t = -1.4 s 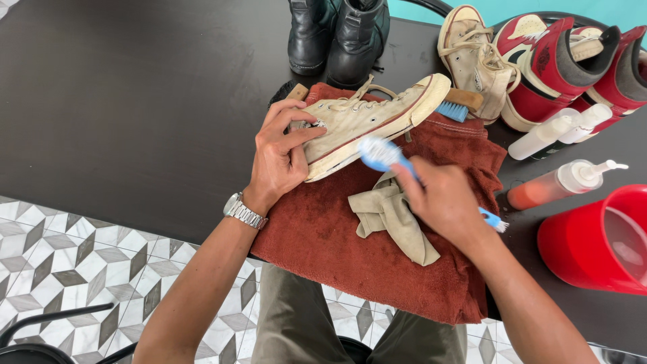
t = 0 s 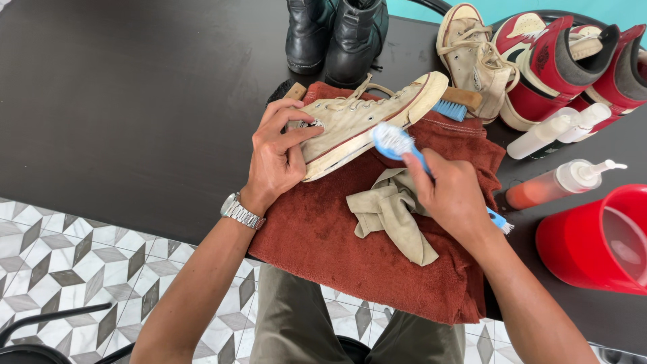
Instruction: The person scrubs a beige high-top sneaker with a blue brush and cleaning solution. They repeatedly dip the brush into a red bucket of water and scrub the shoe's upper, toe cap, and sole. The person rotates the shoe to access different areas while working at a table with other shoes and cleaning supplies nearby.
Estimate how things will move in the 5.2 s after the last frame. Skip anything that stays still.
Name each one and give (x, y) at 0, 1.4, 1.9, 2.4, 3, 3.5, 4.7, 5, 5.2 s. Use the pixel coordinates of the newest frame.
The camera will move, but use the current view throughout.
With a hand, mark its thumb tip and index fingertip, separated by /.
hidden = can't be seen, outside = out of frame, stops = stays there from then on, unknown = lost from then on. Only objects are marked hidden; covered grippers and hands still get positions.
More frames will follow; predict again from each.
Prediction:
blue scrub brush with white bristles: (433, 173) (436, 174) (421, 182) (421, 184) (421, 183) (426, 179) (429, 180) (441, 173) (439, 175)
right hand: (399, 165)/(420, 185) (402, 165)/(420, 185) (391, 173)/(413, 191) (396, 170)/(418, 187) (398, 165)/(420, 187) (403, 162)/(423, 183) (401, 165)/(423, 186) (417, 161)/(439, 183) (412, 168)/(433, 187)

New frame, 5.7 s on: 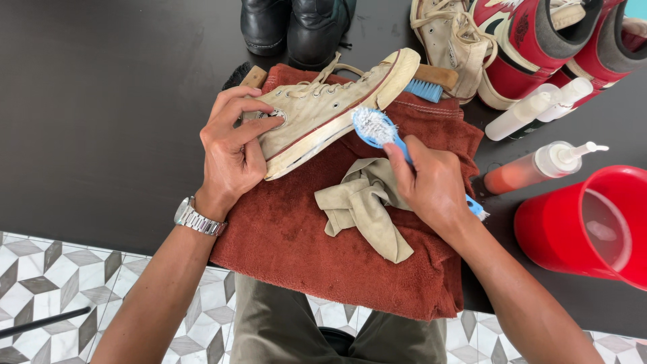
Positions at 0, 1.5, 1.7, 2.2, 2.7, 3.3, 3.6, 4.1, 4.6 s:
beige high-top sneaker: (322, 112) (320, 99) (321, 101) (320, 105) (318, 109) (322, 109) stops
blue scrub brush with white bristles: (412, 160) (453, 141) (464, 140) (457, 156) (460, 163) (461, 169) (455, 171) (465, 166) (453, 170)
left hand: (243, 122)/(283, 125) (308, 136)/(315, 111) (307, 133)/(319, 111) (311, 137)/(319, 118) (309, 140)/(321, 123) (300, 133)/(318, 112) (300, 133)/(318, 111) (306, 137)/(319, 114) (306, 137)/(317, 115)
right hand: (388, 149)/(410, 172) (422, 134)/(431, 129) (441, 125)/(442, 125) (424, 143)/(426, 138) (424, 143)/(423, 139) (436, 145)/(441, 140) (435, 145)/(441, 142) (436, 145)/(439, 147) (424, 152)/(430, 156)

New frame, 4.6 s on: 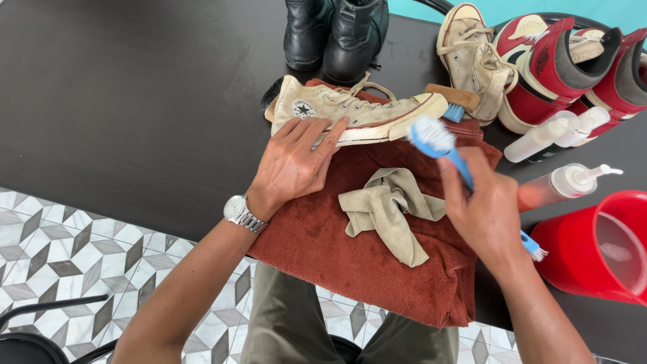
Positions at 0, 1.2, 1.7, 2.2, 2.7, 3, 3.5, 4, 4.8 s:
blue scrub brush with white bristles: (469, 183) (485, 178) (475, 179) (475, 177) (469, 177) (448, 182) (465, 173) (476, 183) (476, 181)
right hand: (442, 164)/(449, 169) (459, 155)/(460, 162) (450, 155)/(451, 165) (437, 157)/(438, 159) (431, 161)/(433, 160) (419, 165)/(421, 163) (434, 159)/(440, 160) (439, 163)/(442, 165) (446, 157)/(449, 167)

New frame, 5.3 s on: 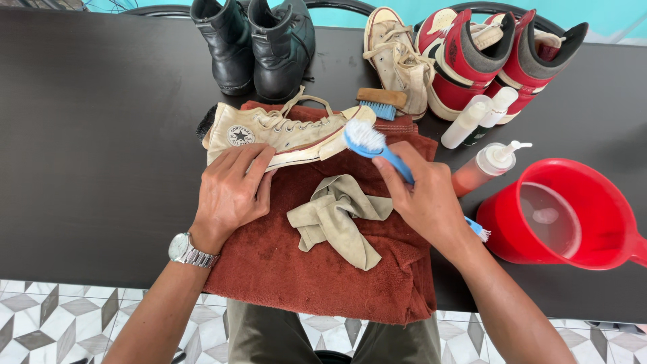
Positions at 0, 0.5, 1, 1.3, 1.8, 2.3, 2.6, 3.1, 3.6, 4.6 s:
blue scrub brush with white bristles: (409, 177) (411, 176) (422, 173) (412, 176) (417, 170) (422, 171) (421, 170) (423, 169) (428, 172) (416, 174)
left hand: (271, 164)/(275, 151) (271, 164)/(276, 152) (271, 164)/(277, 154) (271, 163)/(275, 153) (271, 163)/(274, 153) (270, 164)/(274, 153) (269, 164)/(275, 154) (269, 164)/(274, 154) (262, 164)/(267, 162) (256, 170)/(270, 155)
right hand: (387, 154)/(388, 159) (389, 151)/(394, 157) (397, 147)/(403, 156) (388, 152)/(395, 161) (396, 147)/(402, 156) (388, 155)/(395, 162) (395, 147)/(402, 157) (395, 145)/(401, 156) (401, 144)/(405, 154) (394, 150)/(395, 156)

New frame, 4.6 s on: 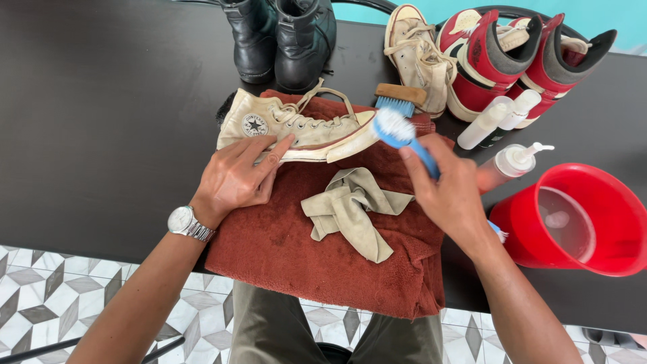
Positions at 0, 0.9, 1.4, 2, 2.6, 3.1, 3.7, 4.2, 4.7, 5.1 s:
blue scrub brush with white bristles: (434, 171) (440, 170) (441, 171) (447, 169) (416, 174) (424, 172) (418, 182) (423, 174) (423, 177) (438, 164)
right hand: (414, 146)/(414, 152) (410, 148)/(414, 159) (408, 151)/(411, 161) (419, 146)/(421, 154) (400, 155)/(406, 161) (402, 147)/(411, 159) (378, 161)/(385, 169) (389, 154)/(393, 161) (399, 159)/(402, 164) (409, 145)/(411, 154)

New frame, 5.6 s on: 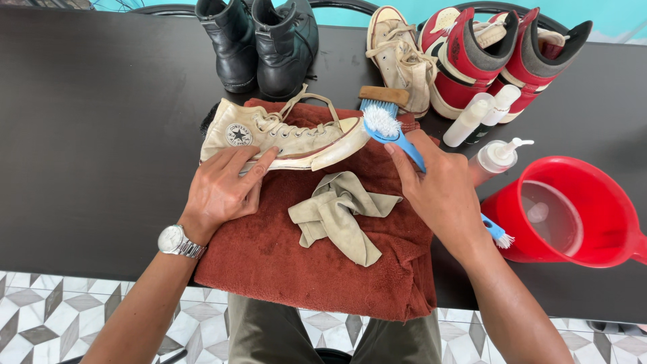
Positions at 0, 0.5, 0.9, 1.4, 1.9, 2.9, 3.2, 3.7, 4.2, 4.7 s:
beige high-top sneaker: (281, 141) (282, 141) (281, 142) (276, 163) (274, 161) (258, 159) (258, 155) (248, 154) stops
blue scrub brush with white bristles: (428, 170) (433, 173) (417, 181) (427, 173) (427, 171) (391, 181) (402, 173) (392, 189) (397, 180) (399, 181)
left hand: (257, 167)/(279, 154) (257, 168)/(279, 155) (259, 168)/(269, 157) (289, 199)/(282, 183) (322, 213)/(335, 150) (322, 153)/(303, 108) (322, 156)/(306, 105) (325, 164)/(303, 105) (328, 165)/(305, 104) (330, 169)/(311, 112)
right hand: (392, 148)/(396, 159) (395, 150)/(402, 163) (387, 157)/(392, 168) (403, 149)/(406, 166) (403, 149)/(404, 161) (373, 162)/(372, 169) (374, 165)/(376, 167) (370, 171)/(372, 173) (369, 172)/(371, 174) (377, 162)/(379, 172)

